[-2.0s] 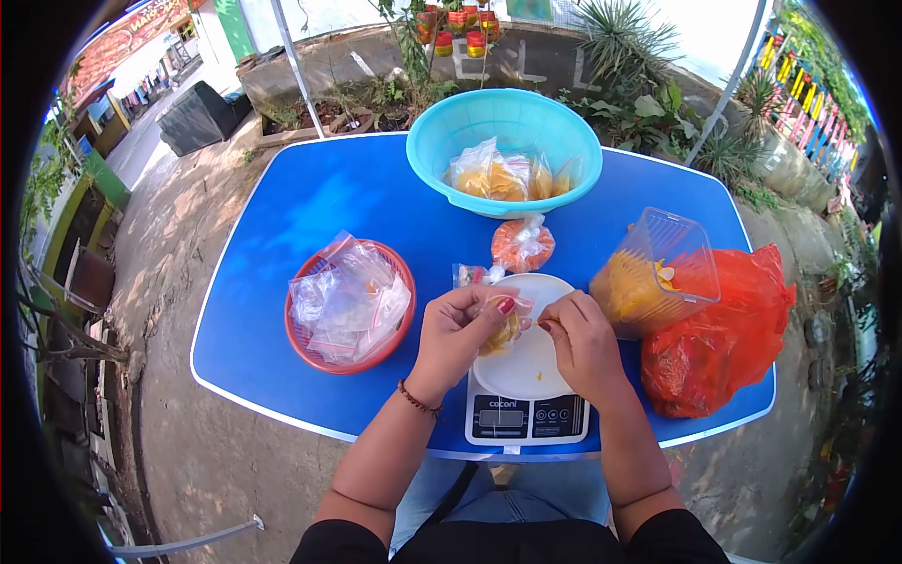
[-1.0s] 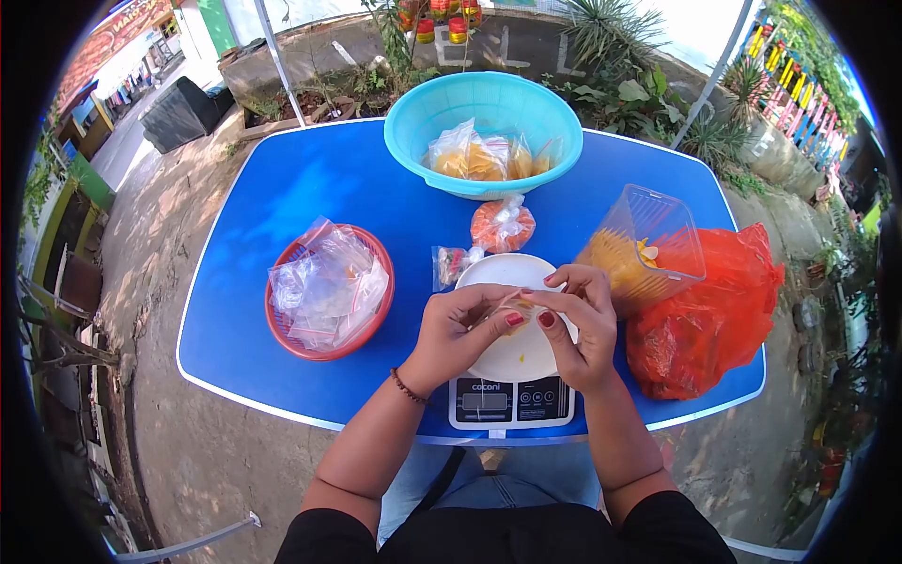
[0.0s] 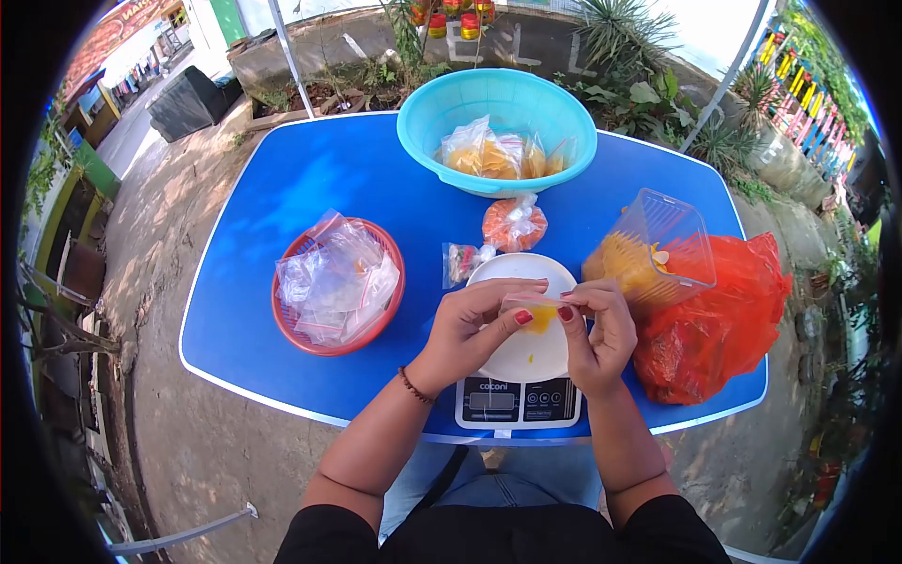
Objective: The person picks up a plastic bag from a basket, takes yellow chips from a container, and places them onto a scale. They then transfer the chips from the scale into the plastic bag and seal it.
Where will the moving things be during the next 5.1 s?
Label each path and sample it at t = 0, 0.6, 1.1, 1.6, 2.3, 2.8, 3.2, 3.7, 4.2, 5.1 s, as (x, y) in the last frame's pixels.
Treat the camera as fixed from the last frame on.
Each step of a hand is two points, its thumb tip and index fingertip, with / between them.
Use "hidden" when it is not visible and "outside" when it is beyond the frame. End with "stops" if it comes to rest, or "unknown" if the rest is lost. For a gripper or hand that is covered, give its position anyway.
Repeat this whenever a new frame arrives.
small clear zip bag of yellow chips: (536, 314) (538, 308) (537, 317) (531, 336) (524, 320) (531, 277) (525, 254) (490, 154) stops
left hand: (522, 312)/(538, 294) (521, 306)/(534, 288) (521, 308)/(525, 301) (530, 319)/(531, 316) (520, 308)/(515, 305) (525, 309)/(510, 259) (507, 295)/(492, 267) (475, 256)/(477, 211) (368, 323)/(360, 292) (356, 304)/(353, 291)
right hand: (559, 305)/(566, 299) (563, 302)/(567, 299) (558, 318)/(561, 313) (546, 326)/(551, 322) (543, 313)/(561, 316) (544, 299)/(569, 263) (531, 301)/(540, 277) (509, 258)/(504, 227) (393, 317)/(377, 296) (390, 290)/(384, 281)

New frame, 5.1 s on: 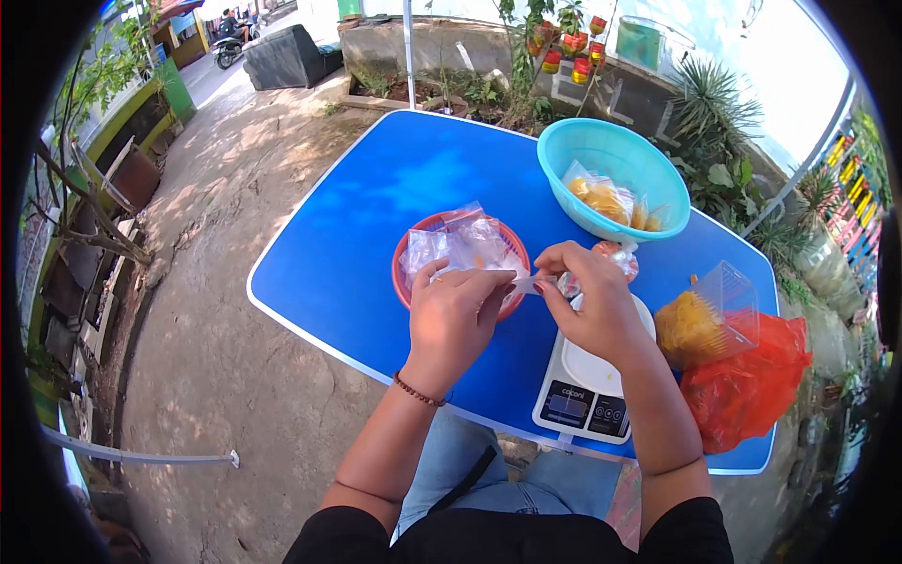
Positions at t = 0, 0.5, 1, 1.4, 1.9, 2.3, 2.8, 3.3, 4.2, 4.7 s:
small clear zip bag: (519, 285) (646, 350) (737, 298) (734, 311) (734, 310) (728, 295) (689, 276) (609, 278) (600, 278) (599, 279)
handful of yellow chips: hidden hidden hidden hidden hidden (749, 316) (776, 298) (651, 335) (637, 336) (634, 338)
left hand: (503, 288)/(506, 276) (652, 360)/(652, 346) (735, 300)/(742, 288) (728, 315)/(730, 308) (727, 314)/(732, 306) (733, 302)/(734, 293) (697, 276)/(697, 269) (609, 276)/(614, 267) (600, 283)/(606, 274) (599, 283)/(604, 275)
right hand: (547, 283)/(545, 274) (673, 356)/(673, 351) (723, 315)/(722, 294) (700, 328)/(696, 297) (699, 320)/(695, 297) (725, 305)/(720, 295) (750, 278)/(742, 267) (628, 327)/(623, 320) (635, 315)/(631, 307) (632, 318)/(630, 317)

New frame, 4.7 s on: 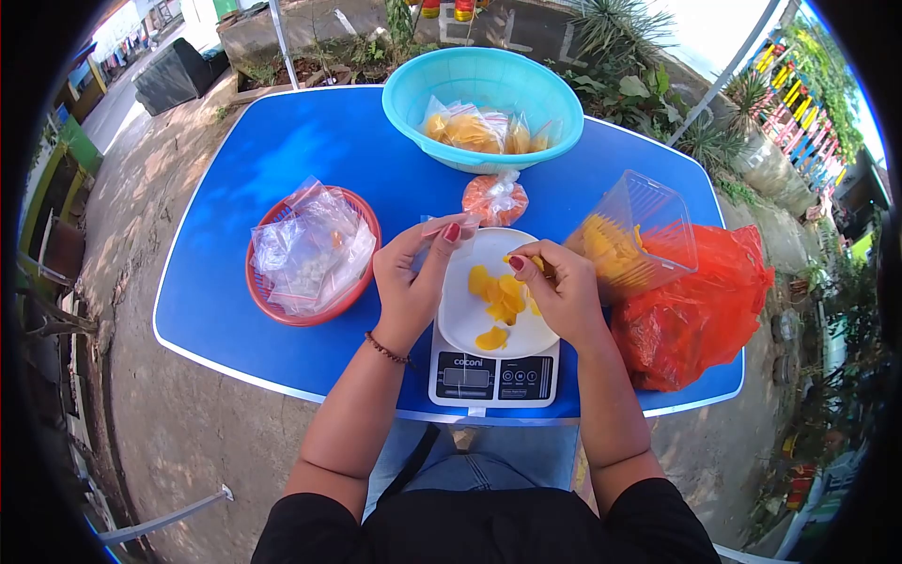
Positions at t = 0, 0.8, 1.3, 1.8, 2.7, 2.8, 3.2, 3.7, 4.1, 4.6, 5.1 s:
small clear zip bag: (454, 227) (457, 229) (455, 228) (455, 229) (453, 230) (459, 234) (642, 183) (626, 179) (481, 209) (453, 230) (456, 232)
handful of yellow chips: (502, 296) (502, 293) (500, 290) (494, 286) (496, 291) (542, 347) (542, 347) (542, 347) (504, 299) (485, 294) (497, 290)
left hand: (452, 233)/(462, 220) (455, 234)/(463, 219) (452, 234)/(461, 219) (453, 232)/(462, 220) (455, 235)/(462, 221) (461, 242)/(465, 227) (629, 197)/(646, 179) (632, 185)/(636, 175) (485, 214)/(492, 199) (450, 236)/(456, 221) (454, 243)/(459, 230)
right hand: (516, 263)/(515, 261) (511, 280)/(514, 276) (524, 274)/(526, 274) (517, 293)/(525, 295) (527, 271)/(528, 272) (526, 273)/(526, 272) (642, 197)/(652, 201) (670, 210)/(660, 202) (535, 300)/(525, 288) (516, 293)/(507, 286) (531, 282)/(516, 262)

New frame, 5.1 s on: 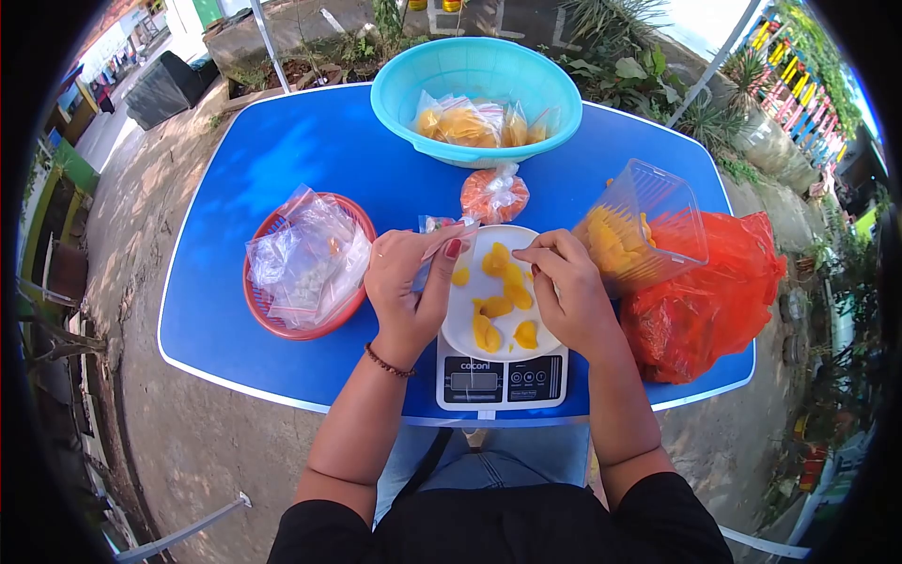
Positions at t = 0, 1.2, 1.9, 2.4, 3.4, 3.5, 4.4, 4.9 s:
small clear zip bag: (454, 235) (455, 240) (454, 240) (457, 241) (453, 256) (458, 263) (484, 288) (443, 256)
handful of yellow chips: (500, 293) (498, 285) (497, 275) (498, 275) (499, 277) (499, 277) (510, 267) (494, 280)
left hand: (453, 247)/(457, 233) (452, 245)/(458, 231) (453, 246)/(460, 230) (455, 247)/(462, 232) (447, 244)/(454, 233) (448, 245)/(455, 234) (498, 301)/(488, 274) (415, 230)/(443, 224)
right hand: (536, 281)/(520, 261) (534, 294)/(512, 280) (517, 340)/(502, 348) (541, 333)/(532, 320) (527, 304)/(532, 285) (519, 301)/(521, 286) (535, 283)/(550, 263) (495, 312)/(492, 284)

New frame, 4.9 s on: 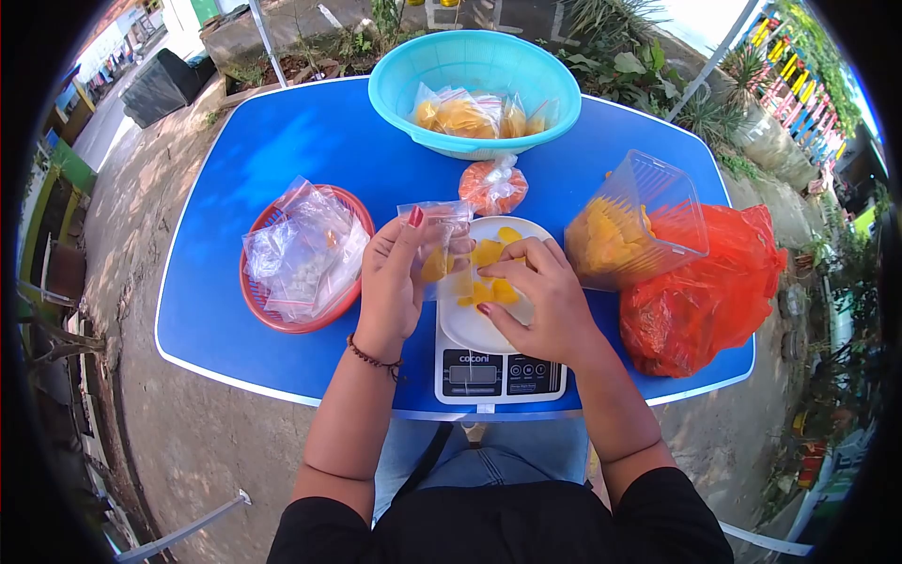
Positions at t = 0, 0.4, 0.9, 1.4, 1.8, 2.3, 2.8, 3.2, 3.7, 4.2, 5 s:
small clear zip bag: (441, 247) (446, 248) (472, 268) (470, 267) (452, 251) (476, 279) (475, 269) (462, 253) (475, 274) (481, 281) (459, 258)
handful of yellow chips: (493, 271) (491, 263) (518, 255) (514, 261) (500, 258) (525, 256) (513, 258) (514, 260) (513, 252) (516, 258) (505, 264)
left hand: (412, 220)/(441, 214) (410, 217)/(442, 214) (481, 265)/(481, 247) (457, 239)/(470, 233) (424, 215)/(451, 207) (485, 267)/(487, 246) (476, 251)/(484, 238) (434, 218)/(465, 211) (473, 256)/(475, 235) (498, 279)/(496, 249) (442, 230)/(463, 223)
right hand: (494, 304)/(491, 275) (488, 302)/(491, 287) (543, 255)/(546, 245) (531, 267)/(523, 240) (509, 280)/(504, 257) (546, 250)/(548, 243) (543, 256)/(535, 239) (531, 266)/(540, 252) (540, 253)/(548, 245) (538, 263)/(541, 252) (509, 282)/(503, 261)

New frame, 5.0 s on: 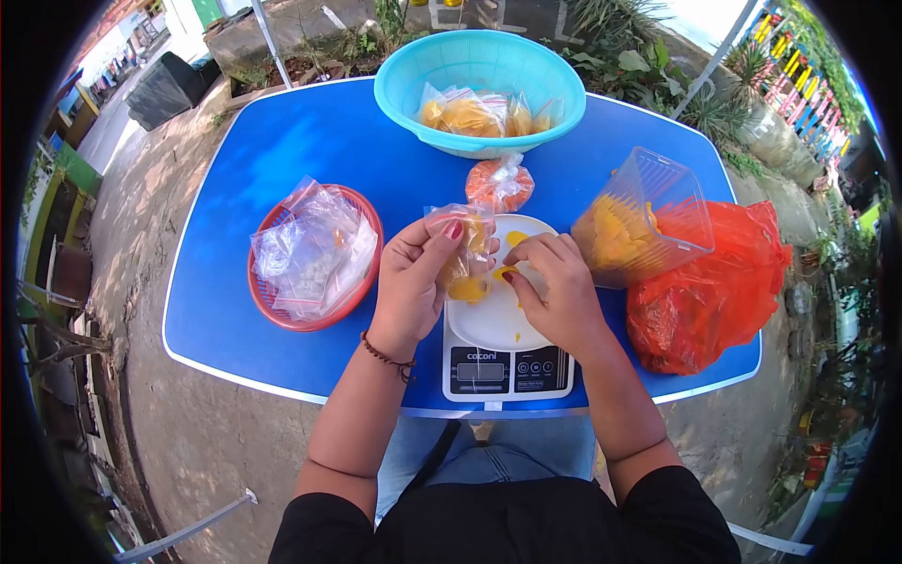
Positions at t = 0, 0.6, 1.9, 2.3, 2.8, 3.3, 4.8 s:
small clear zip bag: (467, 255) (488, 276) (474, 267) (474, 282) (495, 283) (492, 285) (479, 260)
handful of yellow chips: (512, 261) (522, 265) (518, 266) (525, 252) (534, 251) (513, 271) (529, 246)
left hand: (449, 228)/(470, 220) (511, 286)/(512, 249) (470, 237)/(486, 223) (482, 263)/(498, 246) (502, 277)/(512, 252) (511, 290)/(513, 256) (477, 246)/(482, 239)
right hand: (517, 279)/(510, 259) (535, 267)/(539, 256) (512, 281)/(510, 266) (547, 248)/(542, 234) (552, 256)/(561, 243) (526, 278)/(530, 266) (540, 251)/(545, 240)

